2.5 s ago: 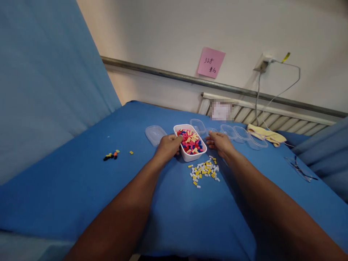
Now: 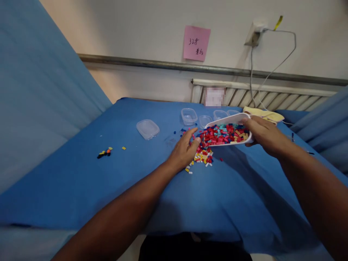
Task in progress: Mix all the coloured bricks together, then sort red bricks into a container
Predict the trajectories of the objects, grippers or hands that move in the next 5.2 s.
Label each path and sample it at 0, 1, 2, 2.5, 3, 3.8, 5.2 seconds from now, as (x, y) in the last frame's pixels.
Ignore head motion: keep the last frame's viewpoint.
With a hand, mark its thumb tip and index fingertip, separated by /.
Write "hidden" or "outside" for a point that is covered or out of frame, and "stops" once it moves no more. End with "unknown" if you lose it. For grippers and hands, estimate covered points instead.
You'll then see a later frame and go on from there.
white plastic tub: (226, 130) (226, 129) (225, 128) (223, 128) (213, 129) (216, 128) (213, 129)
pile of multicoloured bricks: (220, 136) (215, 138) (211, 142) (210, 142) (206, 145) (204, 148) (206, 154)
left hand: (198, 139)/(198, 129) (201, 151)/(204, 139) (212, 158)/(214, 139) (209, 156)/(211, 140) (205, 153)/(208, 151) (194, 146)/(197, 146) (203, 157)/(202, 148)
right hand: (239, 119)/(241, 129) (239, 115)/(240, 125) (236, 112)/(238, 122) (233, 114)/(237, 124) (216, 112)/(224, 120) (223, 111)/(230, 118) (219, 116)/(221, 109)

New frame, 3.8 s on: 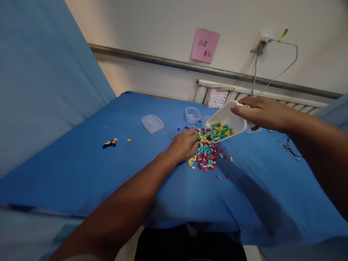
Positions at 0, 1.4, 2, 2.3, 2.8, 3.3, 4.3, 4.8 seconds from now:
white plastic tub: (226, 123) (224, 122) (222, 131) (217, 125) (233, 124) (252, 128) (176, 109) (181, 108)
pile of multicoloured bricks: (207, 145) (209, 150) (210, 155) (207, 153) (204, 151) (205, 154) (207, 152) (207, 152)
left hand: (198, 142)/(200, 143) (206, 154)/(205, 145) (202, 152)/(200, 150) (194, 136)/(192, 131) (218, 165)/(220, 151) (224, 153)/(222, 140) (165, 116)/(165, 108) (209, 127)/(208, 127)
right hand: (230, 109)/(235, 117) (227, 113)/(228, 109) (223, 123)/(224, 115) (217, 126)/(219, 109) (239, 140)/(237, 114) (265, 137)/(263, 127) (232, 138)/(229, 135) (232, 137)/(227, 136)

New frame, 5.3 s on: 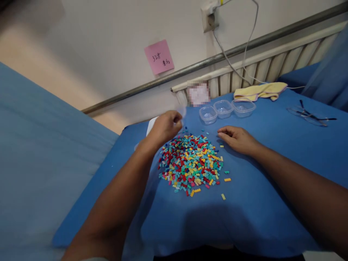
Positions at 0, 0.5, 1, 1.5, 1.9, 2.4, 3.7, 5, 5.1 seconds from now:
small clear square lid: (179, 112) (145, 147) (142, 150) stops
pile of multicoloured bricks: (190, 162) (190, 162) (191, 163) (193, 163) (195, 164) (191, 165) (184, 171) (187, 161) (188, 163)
left hand: (179, 123)/(181, 120) (148, 155)/(150, 153) (160, 150)/(161, 145) (183, 129)/(185, 129) (200, 135)/(198, 144) (174, 184)/(172, 155) (179, 153)/(181, 133) (179, 146)/(182, 135) (180, 145)/(186, 141)
right hand: (219, 135)/(217, 134) (221, 139)/(219, 137) (207, 150)/(204, 142) (216, 134)/(213, 137) (214, 132)/(211, 130) (208, 166)/(204, 146) (189, 156)/(179, 135) (188, 145)/(183, 134) (187, 146)/(183, 140)

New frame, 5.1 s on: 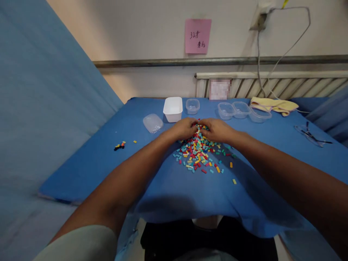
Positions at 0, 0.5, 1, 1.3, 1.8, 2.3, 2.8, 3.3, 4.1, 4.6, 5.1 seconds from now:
pile of multicoloured bricks: (200, 146) (204, 141) (204, 145) (202, 148) (203, 143) (203, 146) (205, 149) (203, 151) (200, 153) (199, 150) (200, 146)
left hand: (195, 128)/(199, 127) (216, 155)/(219, 146) (183, 140)/(184, 131) (198, 129)/(196, 124) (206, 165)/(208, 150) (200, 138)/(197, 131) (190, 133)/(192, 127) (181, 125)/(187, 126) (170, 119)/(179, 123) (197, 142)/(199, 135) (197, 172)/(202, 143)
right hand: (202, 131)/(197, 124) (218, 157)/(211, 146) (188, 156)/(182, 144) (200, 136)/(197, 129) (233, 163)/(224, 148) (196, 151)/(196, 135) (216, 138)/(217, 127) (204, 125)/(202, 119) (181, 126)/(179, 121) (208, 162)/(195, 145) (206, 174)/(198, 146)

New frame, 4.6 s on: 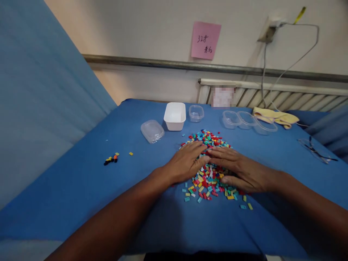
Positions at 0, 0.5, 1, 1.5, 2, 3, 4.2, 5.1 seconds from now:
pile of multicoloured bricks: (209, 165) (209, 161) (209, 162) (210, 159) (217, 165) (210, 161) stops
clear rectangular container: (265, 126) (265, 126) (265, 126) (265, 126) (265, 126) (262, 126) (230, 130) (251, 139)
left hand: (209, 158)/(208, 148) (210, 194)/(213, 158) (217, 146)/(213, 138) (199, 175)/(188, 153) (213, 149)/(206, 139) (185, 125)/(185, 125) (187, 127)/(187, 135) (187, 126)/(187, 132)
right hand: (222, 182)/(207, 161) (219, 195)/(209, 162) (207, 162)/(202, 141) (232, 183)/(227, 154) (231, 157)/(222, 139) (257, 131)/(260, 122) (232, 141)/(226, 140) (254, 147)/(249, 143)

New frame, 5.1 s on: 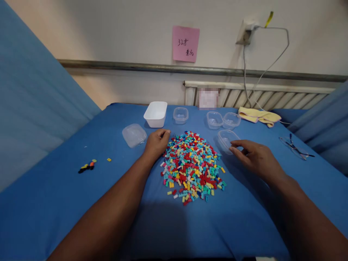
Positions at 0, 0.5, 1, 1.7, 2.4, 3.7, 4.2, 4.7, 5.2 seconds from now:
pile of multicoloured bricks: (190, 165) (195, 164) (195, 166) (191, 160) (190, 162) (190, 158) (192, 157) (189, 160) (189, 157)
right hand: (232, 150)/(230, 146) (214, 164)/(205, 159) (219, 205)/(224, 213) (197, 152)/(193, 147) (217, 152)/(207, 148) (193, 159)/(197, 145) (188, 180)/(181, 161) (209, 154)/(205, 156) (207, 150)/(219, 167)

